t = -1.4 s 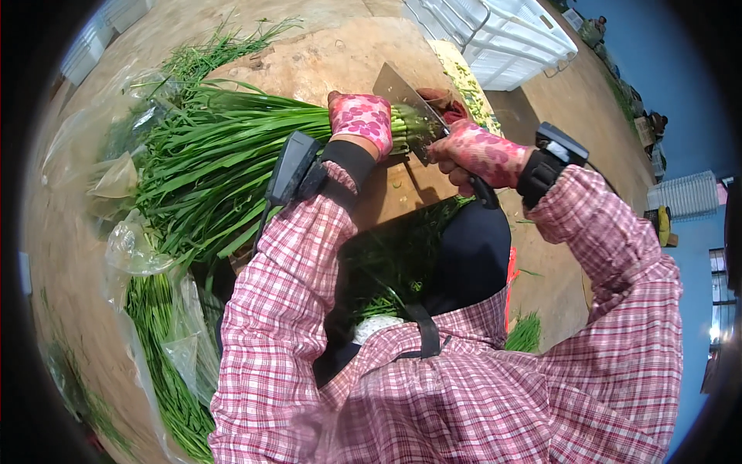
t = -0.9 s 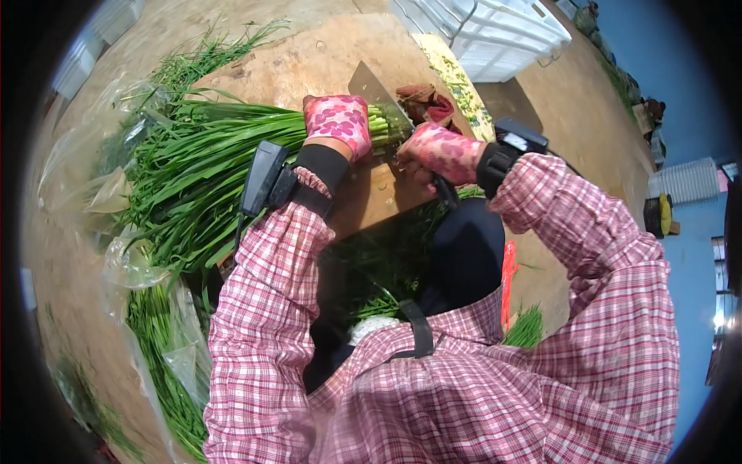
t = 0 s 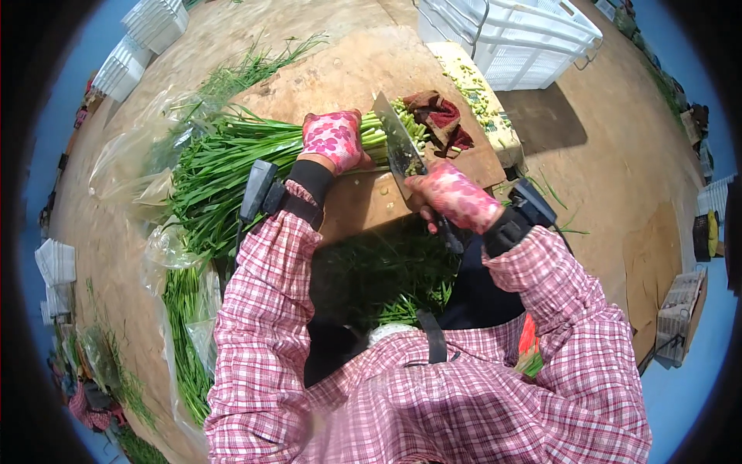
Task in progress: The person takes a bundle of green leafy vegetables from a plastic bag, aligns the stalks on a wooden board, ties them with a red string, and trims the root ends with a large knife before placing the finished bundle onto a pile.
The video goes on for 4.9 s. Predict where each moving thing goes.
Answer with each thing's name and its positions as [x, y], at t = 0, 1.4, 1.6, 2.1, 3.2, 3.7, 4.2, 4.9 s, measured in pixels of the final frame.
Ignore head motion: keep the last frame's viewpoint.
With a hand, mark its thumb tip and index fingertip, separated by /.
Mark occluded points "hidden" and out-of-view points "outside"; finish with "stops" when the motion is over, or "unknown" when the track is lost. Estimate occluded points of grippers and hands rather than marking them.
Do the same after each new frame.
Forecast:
bundle of green chives tied with red string: [269, 148] [268, 233] [257, 258] [242, 250] [271, 271] [201, 448] outside [426, 460]
large cleaver with black handle: [405, 157] [398, 118] [398, 118] hidden hidden hidden hidden hidden
left hand: [367, 165]/[354, 127] [256, 236]/[284, 213] [211, 262]/[248, 232] [177, 266]/[141, 190] [245, 271]/[135, 268] [242, 447]/[191, 445] outside outside
right hand: [404, 180]/[415, 197] [384, 228]/[383, 172] [334, 225]/[261, 190] [158, 173]/[165, 134] [211, 262]/[195, 234] [172, 396]/[153, 368] [180, 257]/[184, 261] [208, 260]/[215, 256]

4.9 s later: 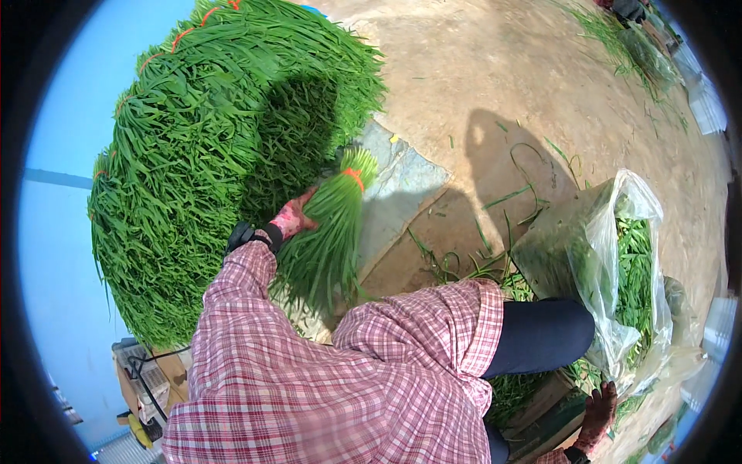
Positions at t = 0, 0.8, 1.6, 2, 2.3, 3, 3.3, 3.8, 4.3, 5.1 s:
bundle of green chives tied with red string: [328, 226] [344, 192] [353, 186] [354, 188] [356, 202] [410, 137] [387, 144] [343, 211] [353, 191] [351, 193]
left hand: [315, 226]/[315, 187] [349, 205]/[332, 172] [364, 175]/[354, 167] [366, 178]/[348, 161] [368, 186]/[357, 166] [342, 90]/[363, 74] [333, 100]/[355, 91] [352, 186]/[348, 180] [365, 176]/[348, 161] [355, 181]/[347, 146]
right hand: [615, 398]/[612, 384] [591, 418]/[587, 408] [551, 428]/[548, 425] [548, 419]/[545, 415] [546, 420]/[543, 415] [533, 404]/[532, 399] [535, 403]/[533, 397] [536, 414]/[530, 409] [534, 427]/[529, 423] [533, 423]/[529, 420]

